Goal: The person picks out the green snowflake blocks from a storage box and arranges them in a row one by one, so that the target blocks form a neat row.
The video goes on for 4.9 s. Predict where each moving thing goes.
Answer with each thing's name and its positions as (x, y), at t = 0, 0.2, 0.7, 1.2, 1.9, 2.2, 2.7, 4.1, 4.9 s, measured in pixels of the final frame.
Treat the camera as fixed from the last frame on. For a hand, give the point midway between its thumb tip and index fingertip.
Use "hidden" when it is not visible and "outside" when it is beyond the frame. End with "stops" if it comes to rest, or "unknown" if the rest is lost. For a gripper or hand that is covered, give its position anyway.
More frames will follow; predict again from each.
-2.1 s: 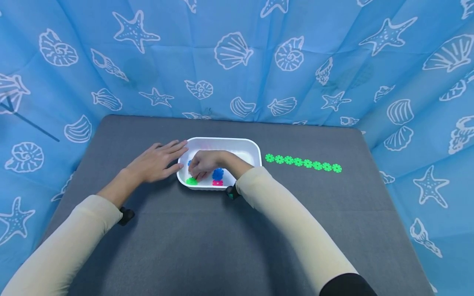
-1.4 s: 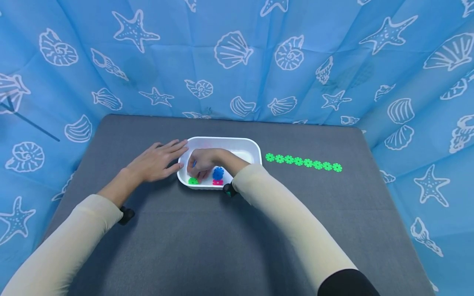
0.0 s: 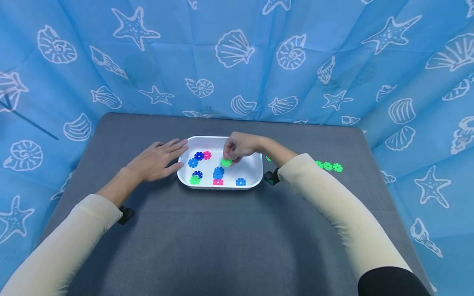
green snowflake block: (227, 163) (243, 159) (285, 155) (323, 161) (348, 167) stops
right hand: (232, 159) (249, 155) (293, 152) (330, 157) (356, 165) (355, 164) (353, 156) (216, 150) (197, 173)

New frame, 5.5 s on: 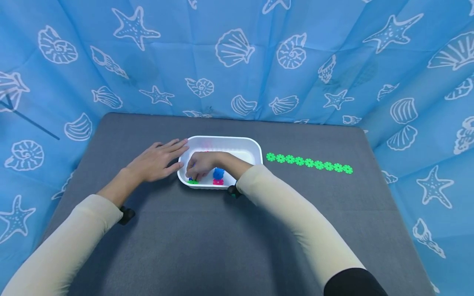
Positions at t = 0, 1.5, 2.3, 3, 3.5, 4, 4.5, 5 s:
green snowflake block: (193, 182) hidden (202, 184) (207, 179) (229, 166) (275, 156) (316, 159) (348, 165)
right hand: (191, 176) (202, 182) (204, 185) (211, 177) (235, 163) (281, 152) (323, 155) (354, 161)

